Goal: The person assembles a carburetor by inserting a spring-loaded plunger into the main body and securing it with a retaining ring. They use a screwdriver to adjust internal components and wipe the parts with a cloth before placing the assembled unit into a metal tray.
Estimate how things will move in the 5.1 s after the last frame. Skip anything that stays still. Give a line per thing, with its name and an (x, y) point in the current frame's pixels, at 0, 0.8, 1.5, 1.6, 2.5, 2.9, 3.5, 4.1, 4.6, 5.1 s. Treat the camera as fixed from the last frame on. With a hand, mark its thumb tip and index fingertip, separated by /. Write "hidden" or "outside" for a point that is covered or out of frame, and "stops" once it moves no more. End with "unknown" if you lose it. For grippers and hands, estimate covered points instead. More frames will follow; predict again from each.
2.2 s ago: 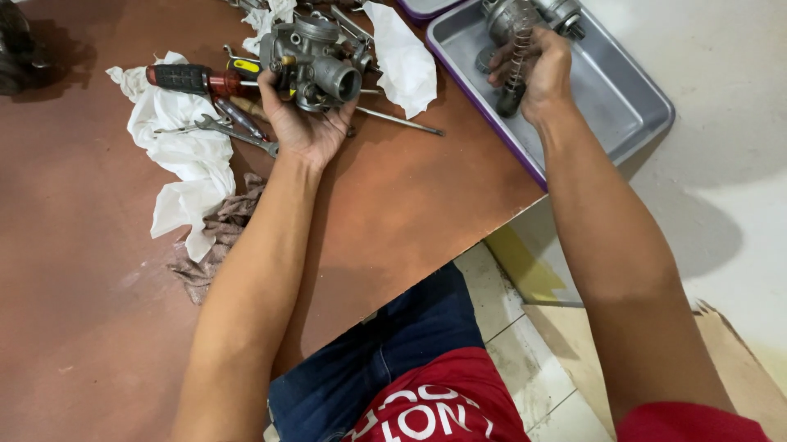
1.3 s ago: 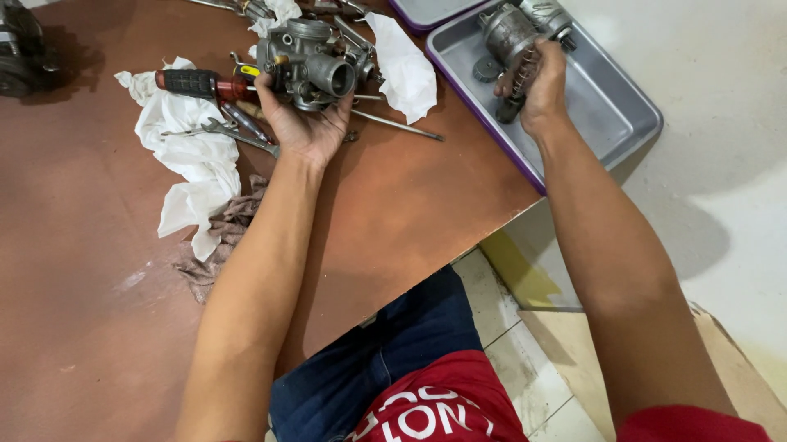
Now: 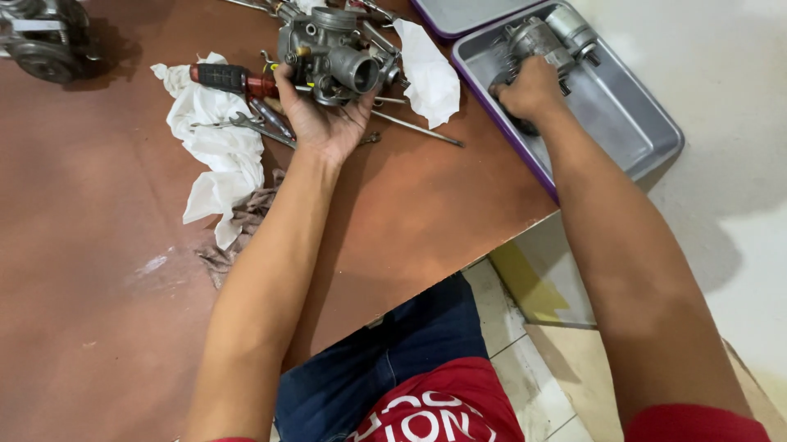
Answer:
grey metal carburetor body: (327, 56) (323, 61) (168, 106) (135, 120) (82, 150) (81, 155) (75, 163) (68, 161) (77, 160) (92, 154)
metal coil spring: (507, 56) (458, 22) (284, 125) (239, 129) (244, 144) (275, 114) (269, 138) (245, 153) stops
cylindrical metal plunger: (524, 124) (474, 126) (333, 181) (318, 188) (300, 178) (292, 173) (293, 176) (270, 180) stops
round grey retaining cap: (499, 83) (428, 57) (262, 143) (241, 160) (275, 199) stops
left hand: (285, 62)/(338, 47) (282, 64)/(332, 48) (118, 114)/(180, 89) (80, 131)/(144, 104) (27, 163)/(104, 130) (29, 167)/(99, 135) (23, 182)/(81, 139) (12, 182)/(82, 140) (30, 183)/(92, 144) (38, 174)/(90, 135)
right hand: (499, 92)/(519, 91) (424, 70)/(443, 60) (267, 159)/(273, 137) (248, 178)/(256, 160) (260, 177)/(265, 166) (274, 143)/(269, 140) (272, 167)/(264, 147) (271, 118)/(278, 105) (169, 259)/(192, 233) (174, 227)/(194, 220)

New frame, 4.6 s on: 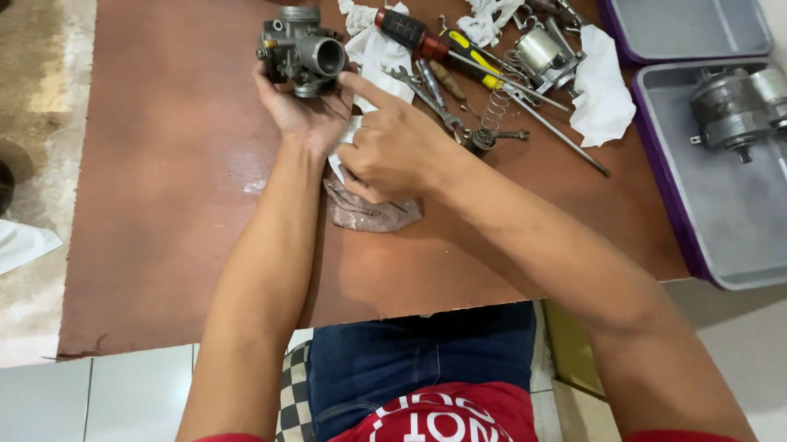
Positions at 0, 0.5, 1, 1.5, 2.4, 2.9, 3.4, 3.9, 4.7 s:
grey metal carburetor body: (300, 53) (315, 53) (324, 54) (310, 48) (313, 50) stops
metal coil spring: (494, 110) (494, 110) (494, 110) (494, 110) (496, 103) (486, 99) (489, 96) (439, 86) (364, 78)
left hand: (262, 59)/(314, 43) (277, 54)/(315, 35) (288, 54)/(321, 35) (270, 49)/(323, 32) (276, 49)/(335, 37) (274, 50)/(336, 38) (278, 49)/(337, 38) stops
right hand: (343, 172)/(371, 158) (353, 146)/(371, 147) (335, 154)/(331, 155) (559, 67)/(546, 76) (478, 143)/(485, 138) (476, 143)/(486, 118) (483, 129)/(486, 108) (445, 122)/(449, 87) (382, 121)/(376, 40)

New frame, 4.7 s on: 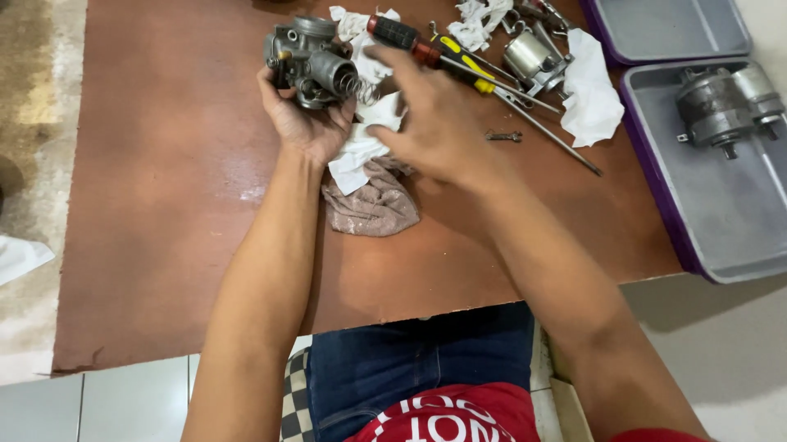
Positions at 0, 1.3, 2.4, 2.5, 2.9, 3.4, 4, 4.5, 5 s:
cylindrical metal plunger: hidden (463, 140) (397, 112) (387, 106) (381, 94) (378, 91) (384, 96) (373, 90) (373, 86)
right hand: (376, 130)/(369, 50) (459, 159)/(463, 121) (397, 110)/(401, 82) (392, 106)/(396, 88) (385, 97)/(389, 77) (383, 95)/(387, 77) (386, 102)/(390, 77) (371, 99)/(378, 76) (370, 96)/(379, 72)

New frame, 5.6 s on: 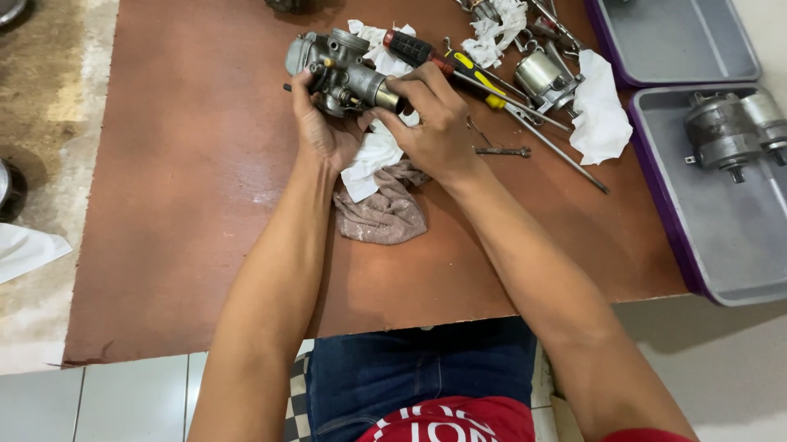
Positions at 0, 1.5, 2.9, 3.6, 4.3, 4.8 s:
grey metal carburetor body: (334, 72) (340, 74) (348, 78) (347, 81) (344, 120) (339, 107)
left hand: (310, 69)/(349, 65) (316, 67)/(356, 64) (326, 68)/(369, 78) (314, 80)/(353, 61) (297, 91)/(342, 86) (299, 86)/(348, 88)
right hand: (377, 109)/(388, 84) (383, 108)/(391, 91) (387, 95)/(397, 87) (380, 116)/(397, 48) (378, 142)/(388, 149) (369, 137)/(380, 130)

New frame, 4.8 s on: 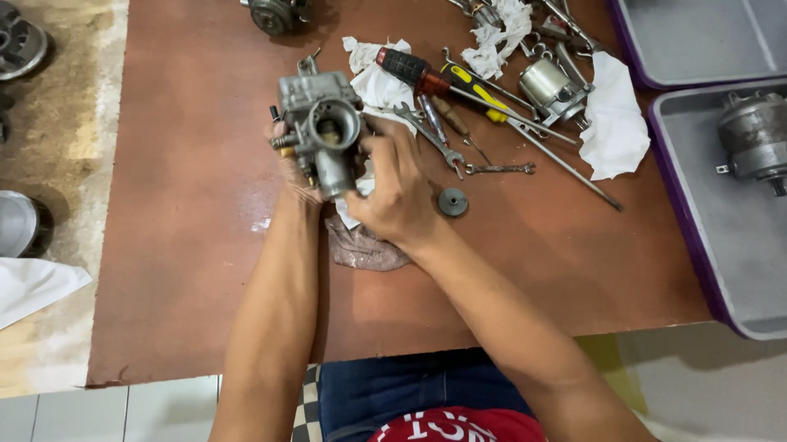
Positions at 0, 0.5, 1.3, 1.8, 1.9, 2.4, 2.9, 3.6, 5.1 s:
grey metal carburetor body: (320, 125) (321, 105) (304, 97) (303, 96) (305, 97) (302, 97) (312, 92) (317, 91) (339, 84)
cylindrical metal plunger: hidden hidden (325, 109) (335, 111) (338, 114) (350, 117) (359, 114) (365, 115) hidden
left hand: (281, 105)/(335, 101) (278, 91)/(340, 100) (270, 104)/(323, 87) (270, 100)/(326, 92) (272, 98)/(331, 89) (274, 98)/(320, 91) (280, 92)/(335, 91) (282, 87)/(326, 94) (280, 114)/(364, 124)
right hand: (349, 156)/(357, 150) (346, 133)/(352, 105) (350, 114)/(347, 105) (360, 118)/(358, 117) (362, 120)/(362, 119) (373, 124)/(370, 128) (375, 116)/(377, 123) (386, 108)/(381, 117) (393, 60)/(384, 52)

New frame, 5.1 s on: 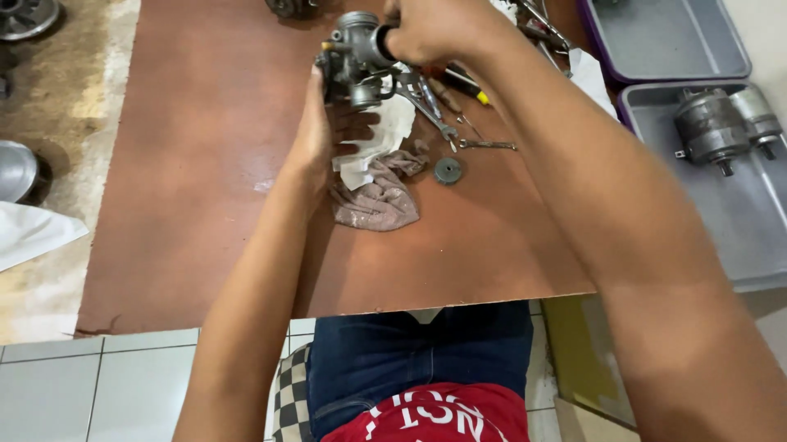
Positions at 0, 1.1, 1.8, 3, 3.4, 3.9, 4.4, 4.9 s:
grey metal carburetor body: (355, 59) (380, 105) (376, 103) stops
left hand: (310, 70)/(372, 98) (370, 77)/(381, 68) (373, 74)/(377, 71) (367, 71)/(367, 77) (374, 76)/(370, 80) (375, 79)/(378, 75) (365, 76)/(374, 71) (367, 75)/(378, 62)
right hand: (401, 44)/(393, 39) (400, 65)/(409, 73) (401, 71)/(406, 84) (396, 81)/(407, 86) (401, 86)/(409, 93) (397, 86)/(408, 93) (401, 77)/(405, 88) (457, 193)/(460, 167)

